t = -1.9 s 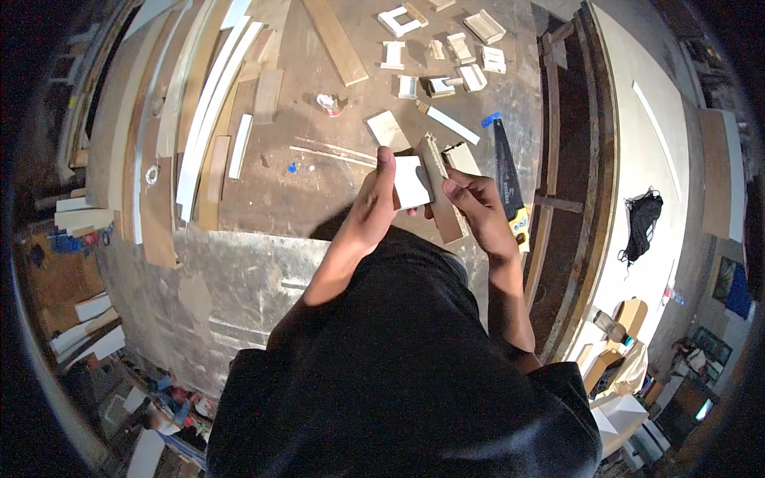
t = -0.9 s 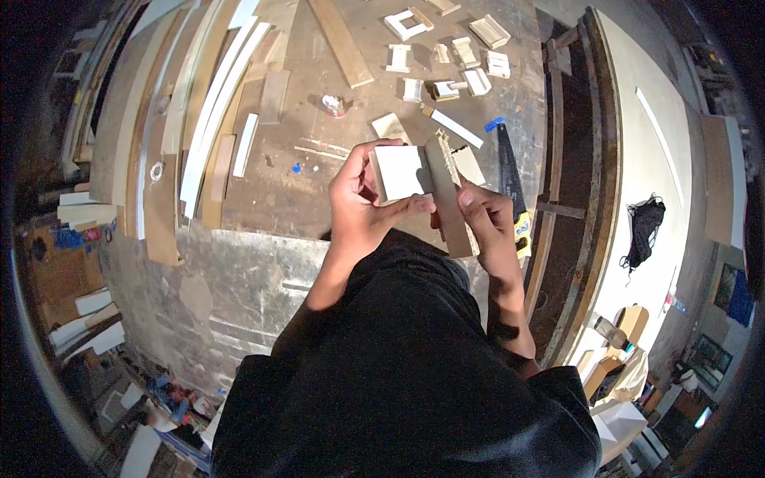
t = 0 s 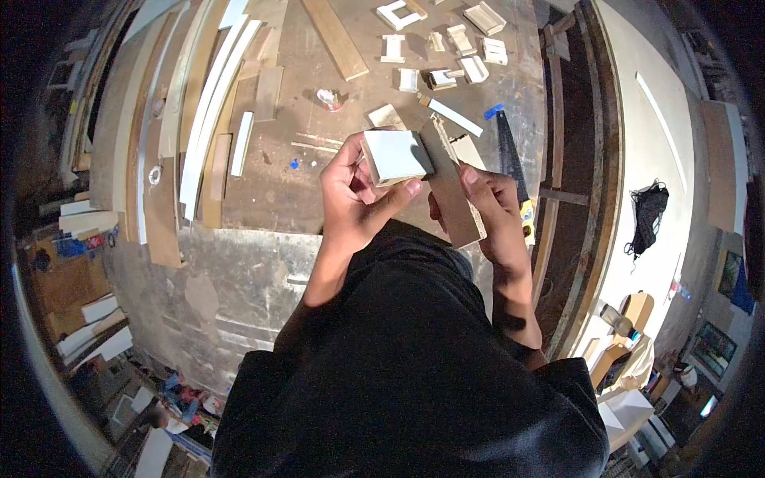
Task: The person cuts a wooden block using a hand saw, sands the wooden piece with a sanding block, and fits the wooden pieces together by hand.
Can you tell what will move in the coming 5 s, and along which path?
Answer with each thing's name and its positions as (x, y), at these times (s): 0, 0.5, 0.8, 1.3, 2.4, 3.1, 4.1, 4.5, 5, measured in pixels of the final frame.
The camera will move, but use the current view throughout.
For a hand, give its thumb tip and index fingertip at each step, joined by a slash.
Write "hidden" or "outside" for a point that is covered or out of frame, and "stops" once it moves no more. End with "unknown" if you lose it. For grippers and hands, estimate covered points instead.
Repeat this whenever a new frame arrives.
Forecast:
small white-faced wooden block assembly: (396, 157) (402, 154) (403, 154) (403, 152) (335, 189) (356, 187) stops
flat plywood strip: (452, 183) (455, 182) (454, 182) (455, 180) (375, 190) (417, 212) (523, 221) (558, 224) (528, 223)
hand saw with yellow handle: (512, 171) (512, 171) (512, 171) (512, 171) (512, 171) (512, 171) (512, 171) (512, 171) (562, 196)
left hand: (416, 183)/(393, 135) (420, 182)/(398, 133) (419, 183)/(397, 133) (421, 181)/(395, 130) (340, 194)/(332, 172) (352, 196)/(349, 176) (496, 225)/(494, 222) (548, 221)/(543, 215) (520, 221)/(516, 218)
right hand: (467, 167)/(434, 182) (467, 163)/(438, 183) (468, 162)/(439, 187) (467, 162)/(440, 186) (375, 181)/(367, 184) (425, 211)/(410, 203) (524, 225)/(514, 214) (548, 240)/(543, 230) (530, 235)/(537, 235)

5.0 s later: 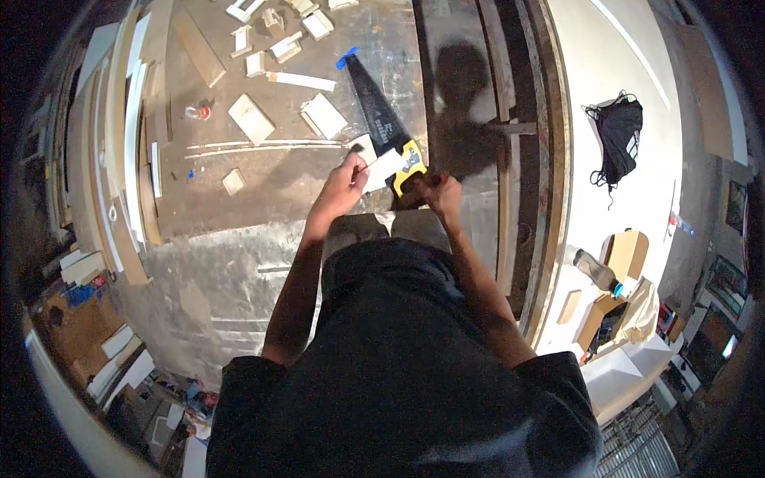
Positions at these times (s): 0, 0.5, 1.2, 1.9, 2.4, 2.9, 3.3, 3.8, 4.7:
flat plywood strip: (380, 171) (386, 168) (404, 161) (431, 158) stops
hand saw with yellow handle: (382, 125) (395, 127) (478, 121) (447, 147) (456, 145) (458, 144) (458, 142) (479, 141) (446, 142)
left hand: (367, 171)/(361, 169) (378, 166)/(371, 166) (401, 162)/(393, 158) (426, 154)/(423, 150) (431, 155)/(426, 145) (425, 142)/(423, 135) (422, 132)/(416, 119) (418, 132)/(416, 120) (413, 130)/(413, 117)
right hand: (416, 182)/(433, 180) (442, 171)/(442, 174) (512, 187)/(505, 187) (445, 160)/(452, 160) (448, 160)/(458, 161) (442, 160)/(459, 162) (443, 160)/(457, 160) (479, 162)/(483, 169) (445, 179)/(448, 197)

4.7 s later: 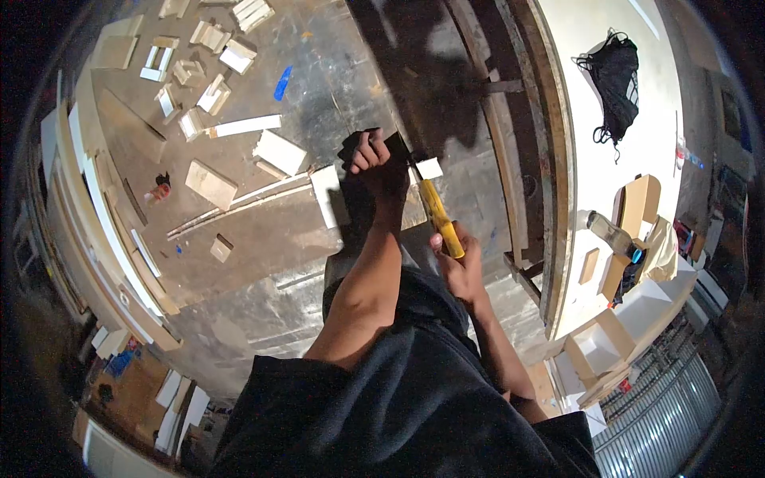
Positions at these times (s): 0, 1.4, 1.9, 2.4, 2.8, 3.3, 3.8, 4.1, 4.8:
hand saw with yellow handle: (424, 189) (432, 189) (434, 189) (429, 183) (427, 180) (431, 182) (443, 197) stops
left hand: (384, 151)/(380, 136) (384, 145)/(381, 134) (383, 148)/(380, 137) (390, 155)/(384, 149) (384, 146)/(377, 134) (385, 150)/(378, 139) (388, 146)/(381, 137) (387, 149)/(381, 138) (401, 155)/(390, 151)
right hand: (433, 235)/(440, 245) (446, 235)/(446, 240) (443, 233)/(445, 239) (445, 223)/(447, 224) (437, 220)/(438, 213) (440, 218)/(444, 231) (447, 242)/(449, 248) (450, 248)/(453, 255) (450, 250)/(451, 255)

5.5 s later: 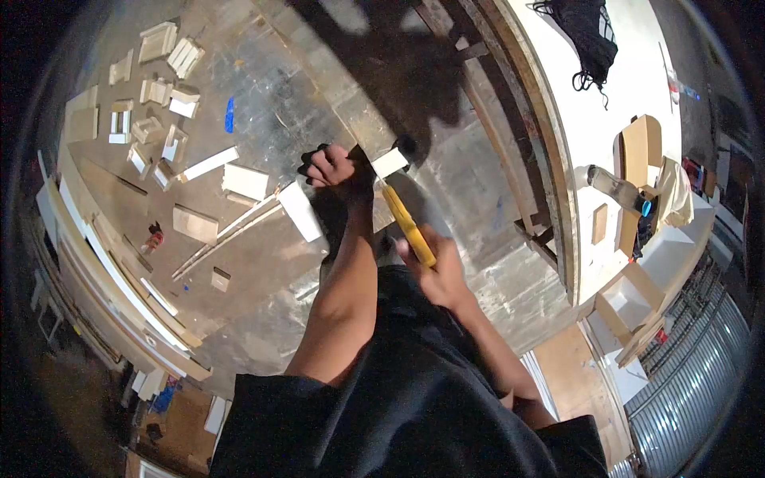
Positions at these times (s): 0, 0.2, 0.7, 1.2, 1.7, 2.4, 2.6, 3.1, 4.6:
flat plywood strip: (373, 171) (372, 171) (371, 171) (372, 169) (372, 170) (376, 171) (373, 171) (371, 171) (354, 185)
hand saw with yellow handle: (386, 191) (406, 208) (407, 198) (410, 209) (413, 202) (478, 167) (420, 139) (383, 146) (417, 190)
left hand: (351, 154)/(343, 154) (353, 151)/(343, 152) (349, 158)/(342, 154) (351, 156)/(342, 153) (352, 159)/(344, 153) (343, 160)/(342, 156) (346, 160)/(341, 155) (346, 159)/(342, 153) (358, 198)/(340, 182)
right hand: (402, 245)/(414, 243) (412, 264)/(421, 261) (406, 256)/(419, 258) (411, 267)/(422, 272) (410, 262)/(421, 264) (458, 229)/(472, 231) (406, 155)/(419, 155) (388, 154)/(392, 162) (420, 207)/(431, 209)

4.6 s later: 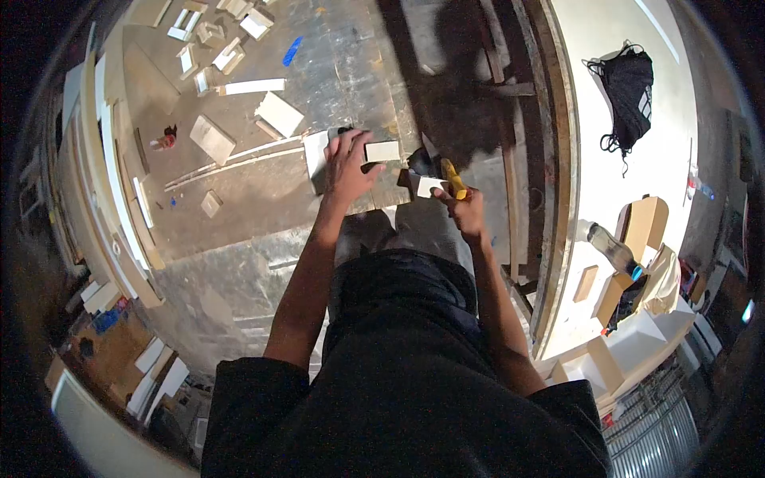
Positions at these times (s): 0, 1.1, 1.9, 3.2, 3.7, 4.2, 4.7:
small white-faced wooden block assembly: (210, 203) (210, 203) (211, 208) (145, 239) (129, 249) (126, 255) (124, 253)
flat plywood strip: (381, 152) (241, 191) (238, 189) (225, 196) (197, 204) (124, 244) (119, 246)
hand saw with yellow handle: (443, 167) (381, 208) (325, 149) (264, 159) stops
small plywood offcut: (429, 186) (350, 163) hidden hidden hidden hidden hidden
left hand: (382, 163)/(371, 141) (246, 201)/(223, 188) (211, 223)/(193, 207) (121, 261)/(126, 249) (113, 275)/(108, 250) (114, 276)/(98, 259) (108, 279)/(99, 254)
right hand: (436, 191)/(444, 198) (385, 236)/(391, 235) (374, 197)/(368, 200) (221, 206)/(213, 191) (182, 216)/(188, 209) (106, 261)/(118, 237) (113, 275)/(108, 244)

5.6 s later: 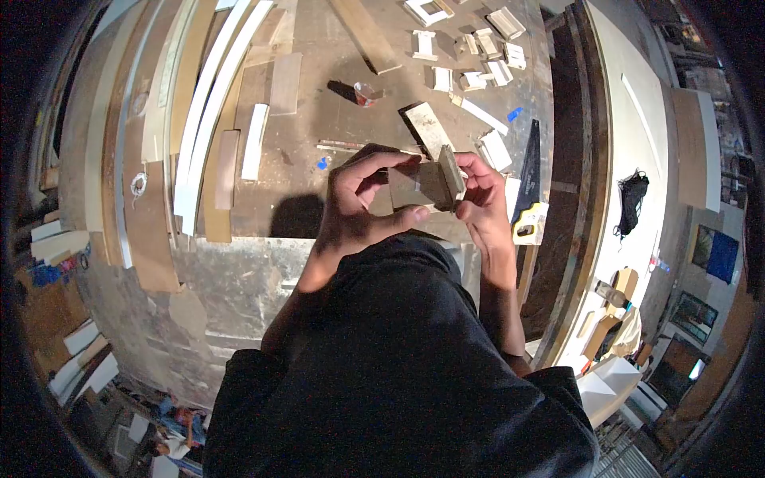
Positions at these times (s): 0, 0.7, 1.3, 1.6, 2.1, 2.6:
small white-faced wooden block assembly: (417, 186) (408, 185) (397, 184) (399, 184) stops
flat plywood strip: (452, 173) (448, 169) (436, 165) stops
left hand: (421, 212)/(413, 157) (414, 208)/(399, 149) (406, 208)/(385, 148) (408, 207)/(386, 149) (408, 202)/(380, 148) (412, 202)/(388, 148)
right hand: (439, 214)/(445, 158) (456, 194)/(442, 162) (446, 190)/(431, 160) (450, 186)/(436, 159) (442, 180)/(429, 159) (444, 181)/(428, 156)

